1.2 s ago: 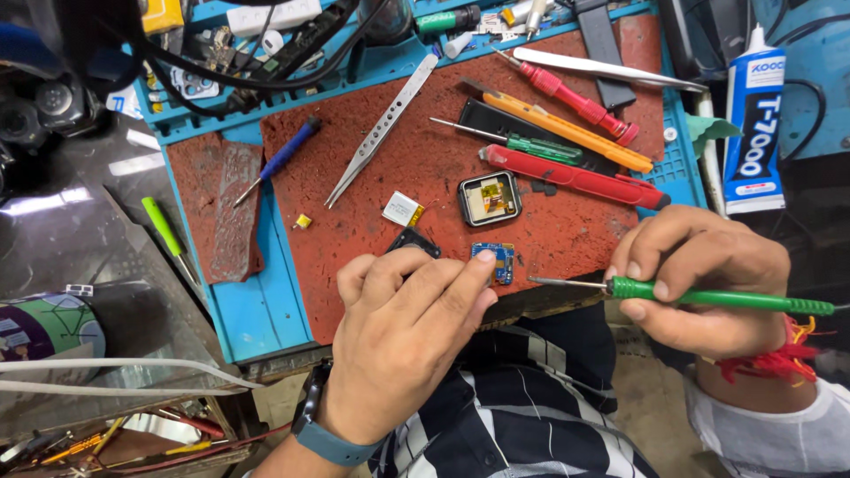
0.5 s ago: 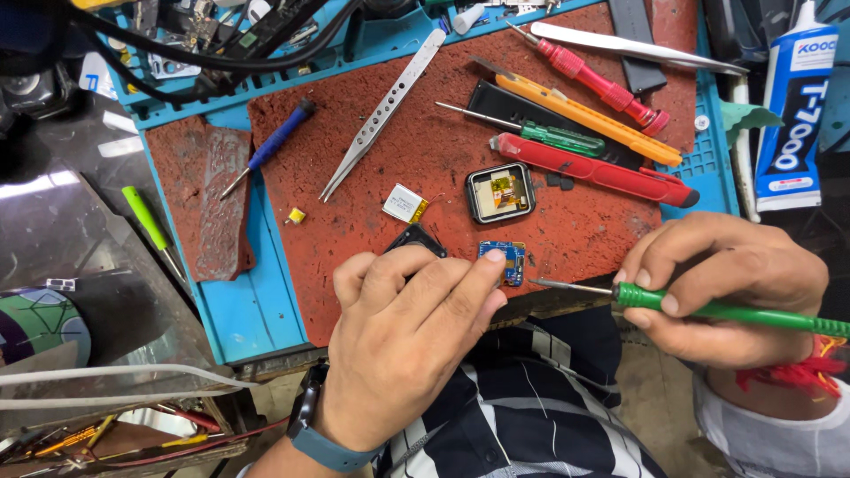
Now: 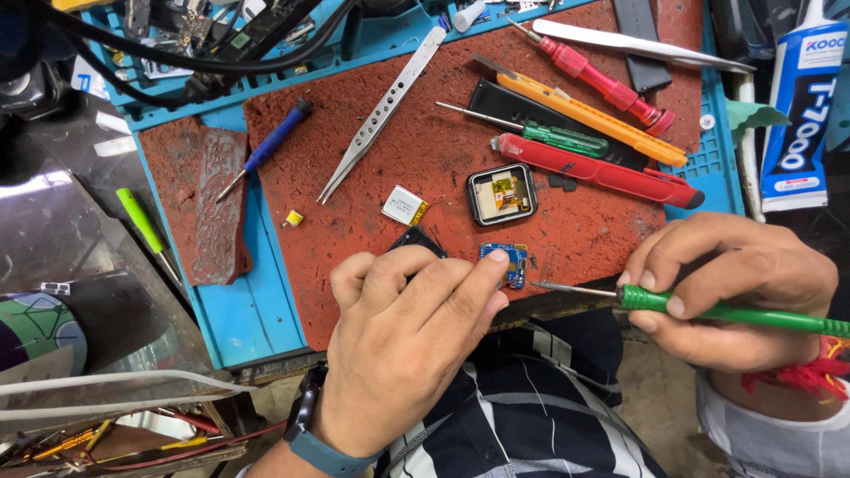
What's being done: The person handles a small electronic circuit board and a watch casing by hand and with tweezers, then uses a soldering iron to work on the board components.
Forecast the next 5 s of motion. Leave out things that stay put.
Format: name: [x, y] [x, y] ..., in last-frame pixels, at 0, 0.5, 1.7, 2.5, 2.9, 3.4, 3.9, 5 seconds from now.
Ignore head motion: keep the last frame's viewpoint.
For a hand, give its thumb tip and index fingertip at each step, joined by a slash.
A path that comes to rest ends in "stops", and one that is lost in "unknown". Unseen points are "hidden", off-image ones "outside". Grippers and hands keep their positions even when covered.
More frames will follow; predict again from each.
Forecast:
green-handled soldering iron: [688, 307] [682, 305] [681, 308] [685, 308] [684, 307] [683, 306] [712, 305] [626, 273]
right hand: [644, 322]/[680, 313] [635, 320]/[671, 310] [636, 319]/[671, 311] [638, 317]/[674, 309] [633, 317]/[669, 309] [627, 312]/[668, 307] [662, 305]/[703, 288] [527, 288]/[578, 294]

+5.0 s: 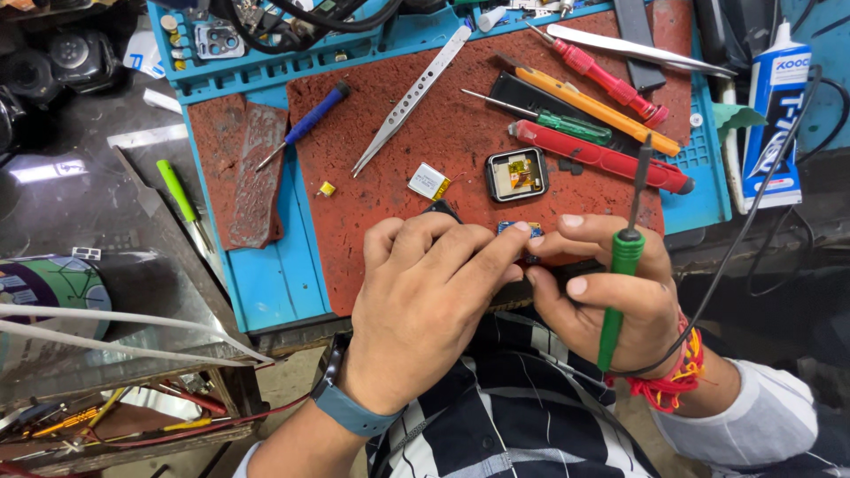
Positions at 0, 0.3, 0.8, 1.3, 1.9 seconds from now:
green-handled soldering iron: [626, 255] [627, 257] [664, 272] [636, 247] [632, 236]
left hand: [515, 277]/[520, 229] [516, 278]/[520, 229] [519, 278]/[521, 228] [516, 281]/[518, 223] [520, 270]/[511, 211]
right hand: [532, 273]/[582, 272] [533, 272]/[585, 272] [548, 271]/[612, 280] [544, 267]/[600, 255] [545, 267]/[598, 240]

